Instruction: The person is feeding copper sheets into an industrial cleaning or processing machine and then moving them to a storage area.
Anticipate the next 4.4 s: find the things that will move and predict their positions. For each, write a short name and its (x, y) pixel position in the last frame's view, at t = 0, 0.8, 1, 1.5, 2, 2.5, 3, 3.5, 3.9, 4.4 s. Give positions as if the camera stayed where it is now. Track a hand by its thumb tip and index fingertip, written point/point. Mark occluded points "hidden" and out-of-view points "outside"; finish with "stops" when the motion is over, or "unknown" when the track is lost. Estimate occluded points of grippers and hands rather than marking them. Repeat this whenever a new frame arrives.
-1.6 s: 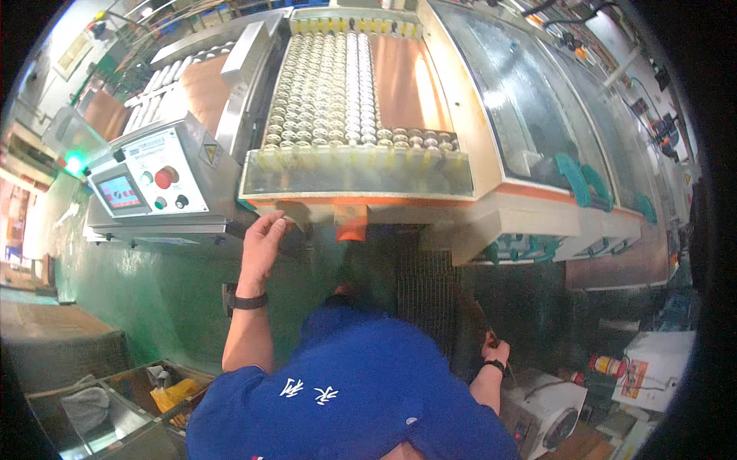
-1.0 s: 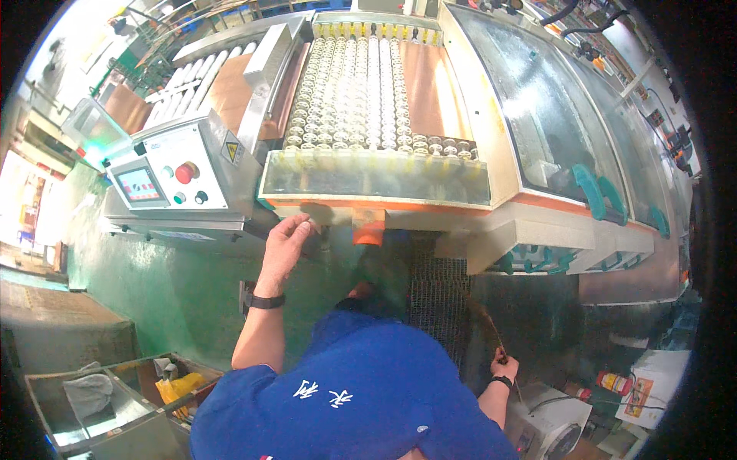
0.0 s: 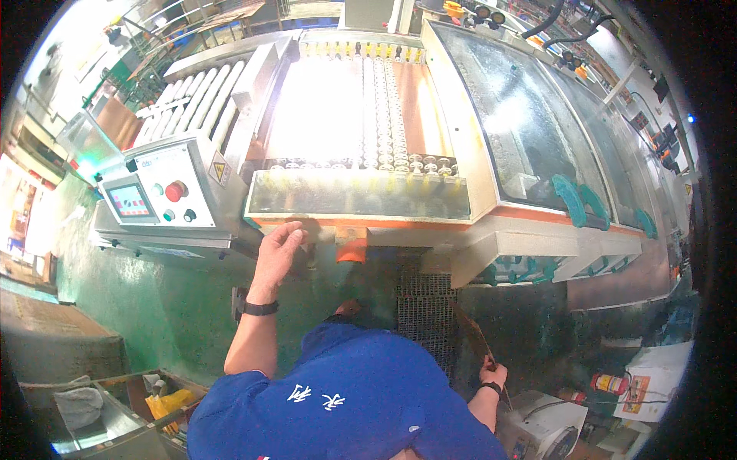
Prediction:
copper sheet: (485, 348) (484, 347) (485, 346) (486, 356) (484, 374) (479, 378) (479, 374) (479, 373) (499, 373) (549, 360)
copper sheet: (313, 109) (313, 109) (313, 109) (313, 109) (383, 99) (383, 96) (387, 101) (415, 123) (415, 123) hidden
left hand: (299, 234)/(300, 226) (306, 215)/(307, 208) (319, 188)/(317, 183) (334, 151)/(326, 145) (340, 144)/(328, 130) (329, 147)/(301, 133) (337, 148)/(314, 142) (333, 134)/(321, 129) (417, 177)/(406, 157) (539, 270)/(536, 261)
right hand: (496, 363)/(494, 357) (498, 362)/(495, 355) (499, 361)/(496, 355) (497, 371)/(495, 368) (491, 383)/(489, 380) (487, 390)/(485, 387) (489, 384)/(485, 383) (488, 382)/(486, 380) (511, 379)/(511, 379) (557, 365)/(558, 363)

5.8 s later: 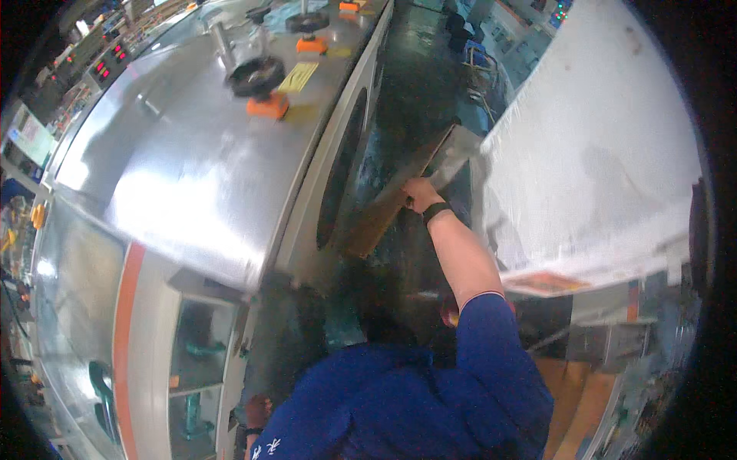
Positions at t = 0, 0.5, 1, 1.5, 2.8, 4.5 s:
copper sheet: (395, 201) (392, 123) (410, 65) (412, 38) outside outside
left hand: (271, 406)/(268, 402) (285, 304)/(281, 304) (312, 148)/(309, 150) (345, 94)/(342, 97) (377, 14)/(375, 16) outside
right hand: (402, 198)/(403, 192) (407, 115)/(404, 112) (415, 59)/(411, 60) (422, 39)/(420, 36) (434, 0)/(433, 1) outside

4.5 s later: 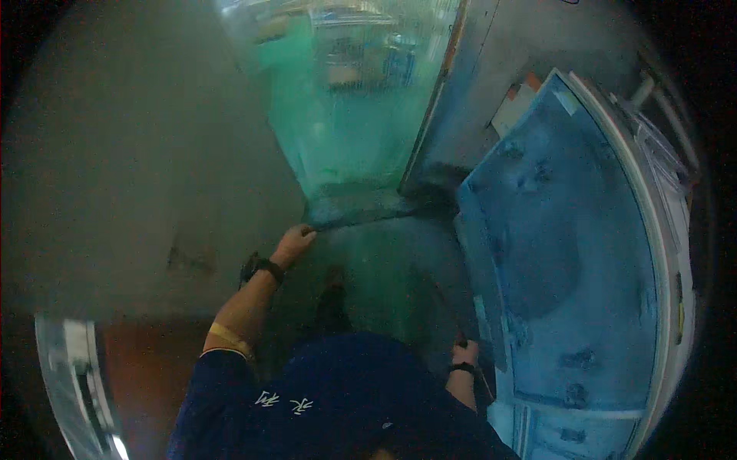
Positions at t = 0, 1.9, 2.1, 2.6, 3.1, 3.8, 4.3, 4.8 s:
copper sheet: (458, 330) hidden hidden hidden (372, 104) (391, 77) (410, 89) (435, 113)
clear plastic strip curtain: (351, 86) (504, 187) (488, 158) (437, 101) (400, 102) (400, 87) (402, 108) (349, 161)
left hand: (315, 234)/(311, 231) (366, 31)/(365, 30) (361, 29)/(358, 28) (381, 37)/(383, 37) (381, 49)/(388, 51) (391, 50)/(394, 51) (411, 61)/(412, 63) (440, 93)/(442, 96)
right hand: (459, 339)/(459, 342) (392, 182)/(400, 191) (390, 154)/(398, 163) (395, 110)/(396, 118) (370, 96)/(371, 101) (395, 79)/(392, 78) (414, 92)/(410, 91) (378, 113)/(380, 113)

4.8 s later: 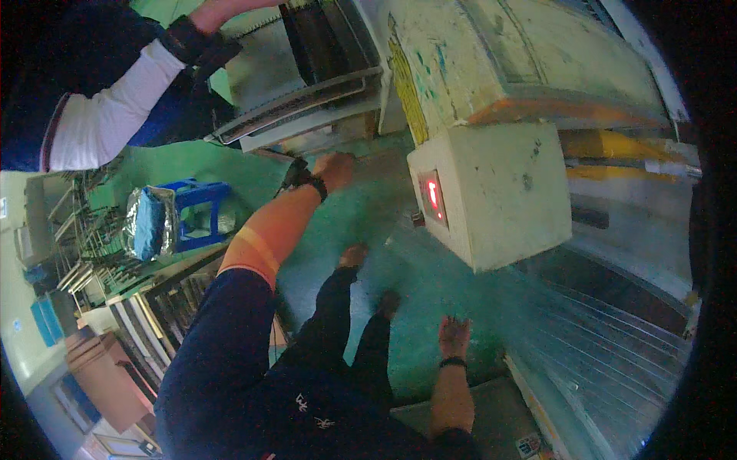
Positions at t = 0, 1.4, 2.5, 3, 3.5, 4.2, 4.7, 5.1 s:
copper sheet: (380, 178) (367, 158) stops
clear plastic strip curtain: (599, 339) (599, 339) (599, 339) (599, 339) (599, 339) (599, 339) (638, 361) hidden
left hand: (345, 171)/(349, 164) (305, 297)/(308, 291) (528, 320)/(534, 315) (567, 371)/(579, 371) (597, 340)/(605, 335) (615, 285)/(623, 275) (620, 286)/(633, 274) (632, 277)/(635, 266)
right hand: (465, 321)/(461, 317) (459, 367)/(455, 364) (429, 437)/(426, 429) (479, 437)/(474, 432) (435, 438)/(429, 429) (571, 432)/(576, 433) (607, 414)/(616, 415) (629, 388)/(637, 396)

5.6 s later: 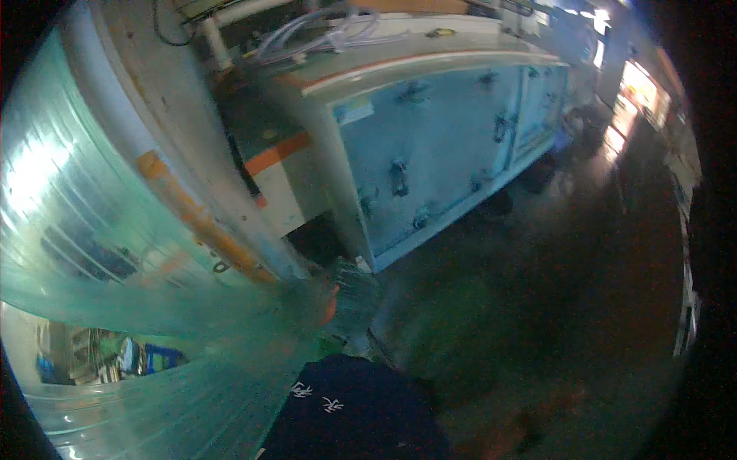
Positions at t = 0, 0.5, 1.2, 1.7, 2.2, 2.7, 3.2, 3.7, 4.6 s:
clear plastic strip curtain: (138, 287) (380, 410) (380, 410) (380, 410) (380, 410) (380, 410) (380, 410) (380, 410) hidden
gray door with chain latch: hidden (652, 401) (652, 401) (652, 401) (652, 401) (620, 410) (648, 380) (632, 400) (563, 412)
left hand: (338, 298)/(341, 289) (325, 320)/(319, 304) (408, 279)/(406, 277) (517, 253)/(513, 253) (656, 324)/(656, 332) unknown
right hand: (591, 390)/(599, 408) (583, 363)/(581, 359) (559, 352)/(558, 354) (552, 351)/(554, 354) (491, 352)/(490, 354) (467, 297)/(465, 298) (557, 334)/(546, 342) (615, 313)/(618, 326) (593, 313)/(591, 320)

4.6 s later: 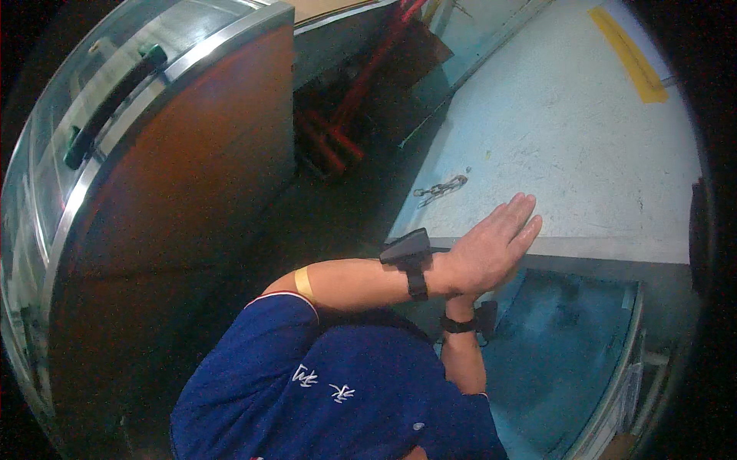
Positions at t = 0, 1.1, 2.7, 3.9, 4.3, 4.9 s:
gray door with chain latch: (553, 138) (559, 157) (475, 148) (491, 184) (484, 186) (506, 171)
left hand: (513, 259)/(540, 219) (542, 277)/(572, 239) (226, 251)/(227, 241) (257, 232)/(255, 229) (307, 202)/(306, 197) (374, 133)/(364, 119)
right hand: (443, 265)/(476, 247) (507, 272)/(528, 259) (545, 239)/(549, 243) (523, 310)/(535, 313) (521, 321)/(520, 320) (511, 327)/(524, 333)

